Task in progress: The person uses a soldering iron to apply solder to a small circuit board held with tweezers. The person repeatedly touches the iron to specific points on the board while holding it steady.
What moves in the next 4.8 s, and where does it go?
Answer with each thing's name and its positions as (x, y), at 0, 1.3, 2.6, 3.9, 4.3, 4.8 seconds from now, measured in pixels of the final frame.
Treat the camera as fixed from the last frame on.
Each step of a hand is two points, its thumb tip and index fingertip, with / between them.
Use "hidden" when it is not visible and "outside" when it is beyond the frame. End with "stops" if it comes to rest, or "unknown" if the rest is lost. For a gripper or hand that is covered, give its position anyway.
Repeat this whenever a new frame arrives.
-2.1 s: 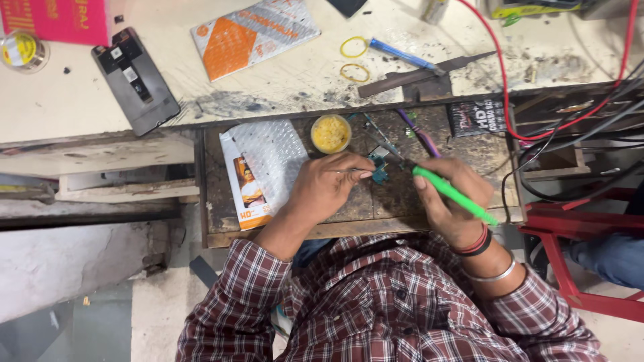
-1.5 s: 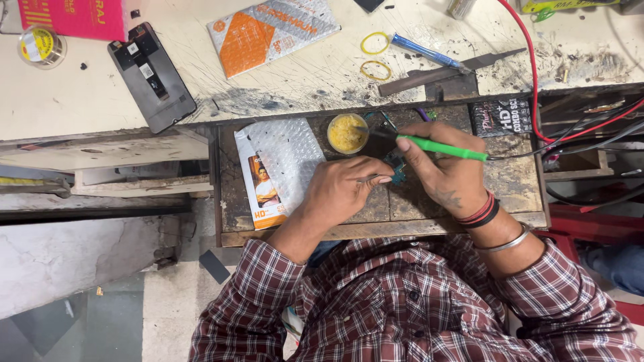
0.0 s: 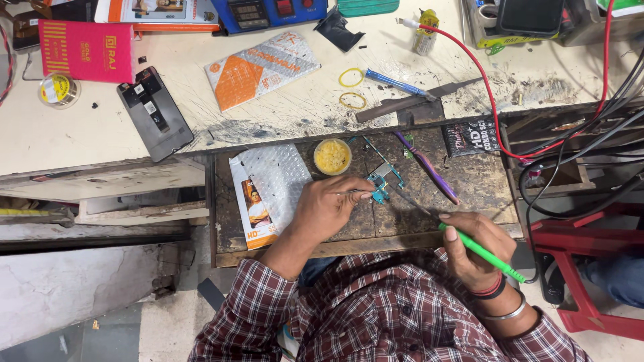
green soldering iron: (455, 234) (428, 236) (426, 225) (422, 226) (425, 229) (427, 226)
metal tweezers: (352, 191) (333, 189) (337, 180) (334, 181) (339, 182) (340, 179)
small teal circuit board: (381, 177) (361, 173) (365, 163) (361, 162) (366, 164) (366, 161)
left hand: (367, 190)/(371, 188) (340, 192)/(349, 189) (345, 182)/(352, 177) stops
right hand: (432, 221)/(434, 214) (428, 224)/(430, 224) (415, 214)/(422, 218) stops

